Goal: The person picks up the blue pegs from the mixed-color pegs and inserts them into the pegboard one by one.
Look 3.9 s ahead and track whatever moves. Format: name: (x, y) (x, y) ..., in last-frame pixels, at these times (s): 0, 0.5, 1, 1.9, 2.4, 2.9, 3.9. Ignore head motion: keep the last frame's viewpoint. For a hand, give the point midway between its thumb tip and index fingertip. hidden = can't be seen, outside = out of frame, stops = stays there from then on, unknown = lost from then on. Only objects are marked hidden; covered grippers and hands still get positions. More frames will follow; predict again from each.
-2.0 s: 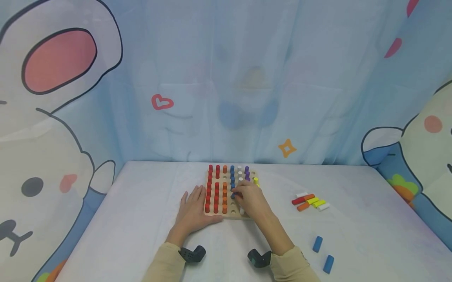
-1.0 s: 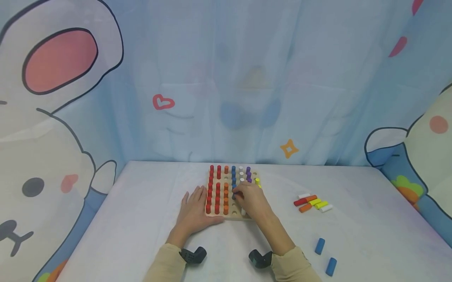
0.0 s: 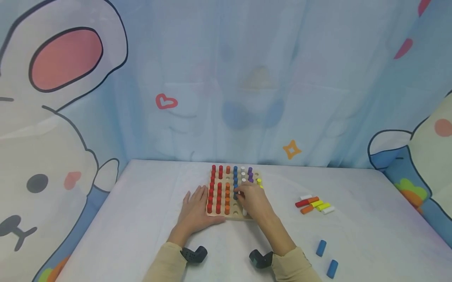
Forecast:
right hand: (248, 192) (249, 192) (252, 189) (263, 191) (277, 189) (289, 190) (327, 214)

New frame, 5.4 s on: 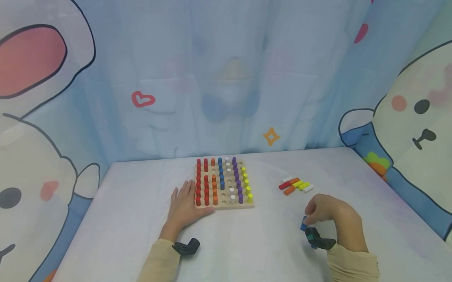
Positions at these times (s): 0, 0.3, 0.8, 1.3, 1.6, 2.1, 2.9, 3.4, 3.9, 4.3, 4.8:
blue peg: (304, 223) (305, 223) (305, 222) (305, 222) (304, 220) (300, 214) (290, 207) (284, 203) (276, 201) (269, 198) (259, 196)
right hand: (315, 216) (315, 217) (313, 218) (312, 218) (312, 217) (308, 215) (297, 207) (292, 204) (284, 201) (277, 198) (268, 195)

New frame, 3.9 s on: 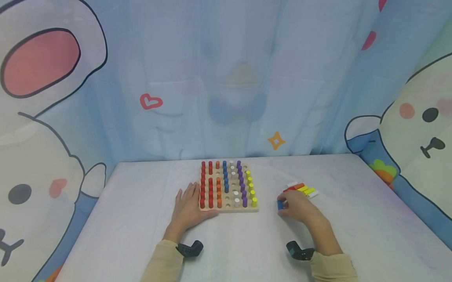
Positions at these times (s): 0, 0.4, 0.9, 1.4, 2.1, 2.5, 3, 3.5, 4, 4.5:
blue peg: (280, 205) (274, 203) (264, 200) (261, 199) (262, 193) (264, 190) (256, 187) (243, 192) (238, 194) (229, 197)
right hand: (288, 206) (282, 203) (272, 200) (270, 199) (272, 193) (273, 189) (265, 187) (252, 191) (247, 192) (245, 194)

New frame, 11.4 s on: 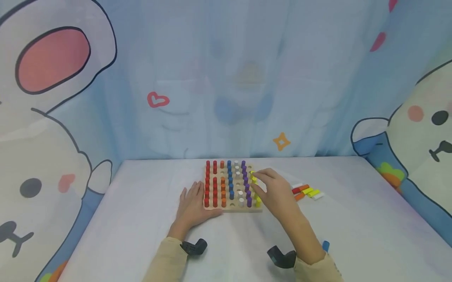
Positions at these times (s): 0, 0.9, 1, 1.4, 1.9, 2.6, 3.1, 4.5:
blue peg: (326, 247) (326, 247) (326, 247) (326, 247) (326, 246) (324, 246) (317, 241) (289, 228)
right hand: (264, 180) (311, 201) (316, 208) (329, 230) (329, 245) (326, 246) (320, 242) (295, 228)

